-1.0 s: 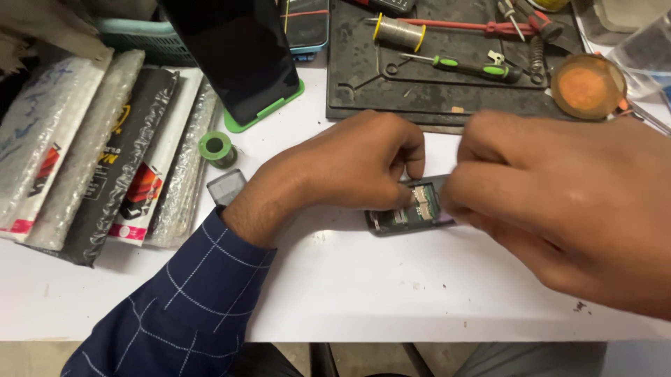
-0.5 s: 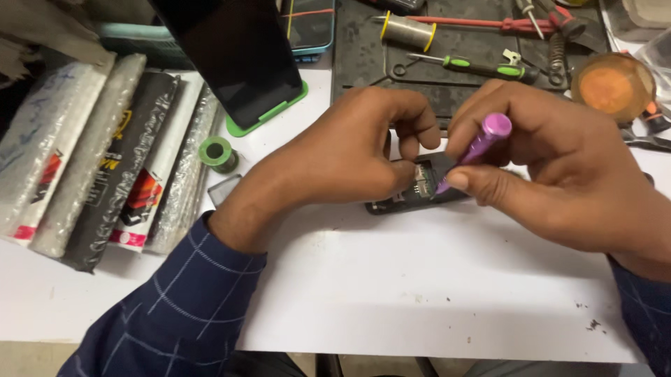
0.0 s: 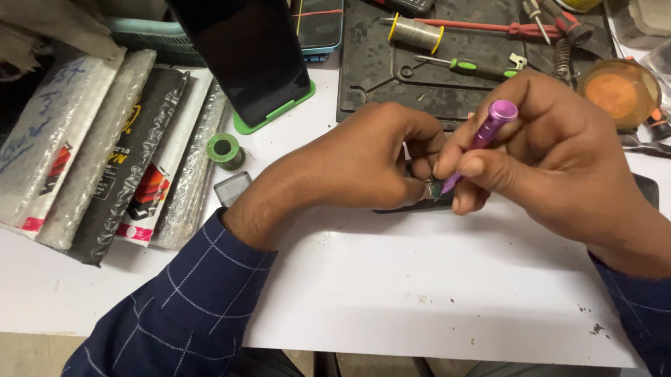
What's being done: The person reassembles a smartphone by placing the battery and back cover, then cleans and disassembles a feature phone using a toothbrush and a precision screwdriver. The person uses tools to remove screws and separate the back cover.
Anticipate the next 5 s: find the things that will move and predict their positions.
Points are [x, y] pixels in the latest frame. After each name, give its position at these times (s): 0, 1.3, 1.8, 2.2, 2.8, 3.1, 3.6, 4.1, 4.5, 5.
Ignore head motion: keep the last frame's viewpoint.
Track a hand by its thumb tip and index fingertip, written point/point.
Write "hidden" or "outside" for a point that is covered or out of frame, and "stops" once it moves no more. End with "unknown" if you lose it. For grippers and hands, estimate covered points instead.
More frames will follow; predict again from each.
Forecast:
purple precision screwdriver: [475, 146] [481, 152] [527, 103] [489, 138] [484, 142] [470, 142] [484, 147] [449, 164] [439, 172] [446, 173]
left hand: [424, 186]/[433, 170] [398, 172]/[407, 161] [399, 181]/[409, 170] [397, 194]/[406, 185] [395, 194]/[405, 185] [400, 193]/[408, 186] [404, 193]/[409, 185] [400, 188]/[418, 170] [397, 196]/[411, 181] [399, 197]/[411, 180]
right hand: [473, 158]/[471, 134] [491, 151]/[480, 131] [572, 73]/[554, 59] [507, 123]/[519, 101] [470, 142]/[502, 108] [472, 122]/[532, 131] [495, 155]/[498, 130] [461, 138]/[505, 131] [450, 167]/[451, 140] [466, 164]/[504, 154]

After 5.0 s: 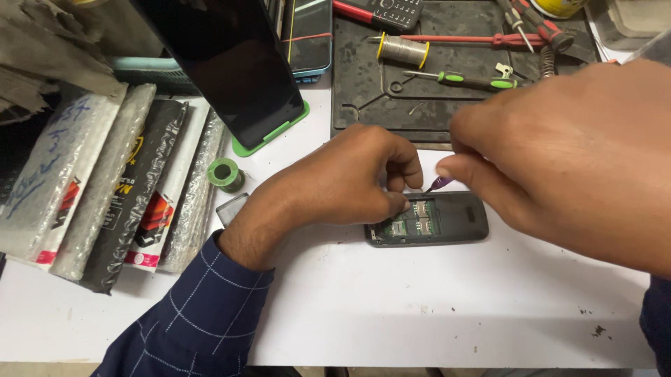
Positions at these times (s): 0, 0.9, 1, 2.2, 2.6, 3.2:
purple precision screwdriver: [440, 182] [439, 184] [435, 185] [439, 179] [447, 176] [405, 219]
left hand: [397, 207]/[408, 190] [396, 208]/[405, 191] [394, 206]/[405, 192] [395, 208]/[401, 190] [402, 192]/[401, 176] [416, 197]/[411, 172]
right hand: [459, 173]/[496, 162] [447, 175]/[455, 160] [451, 186]/[433, 165] [446, 168]/[444, 131] [449, 180]/[428, 151] [423, 215]/[420, 192]

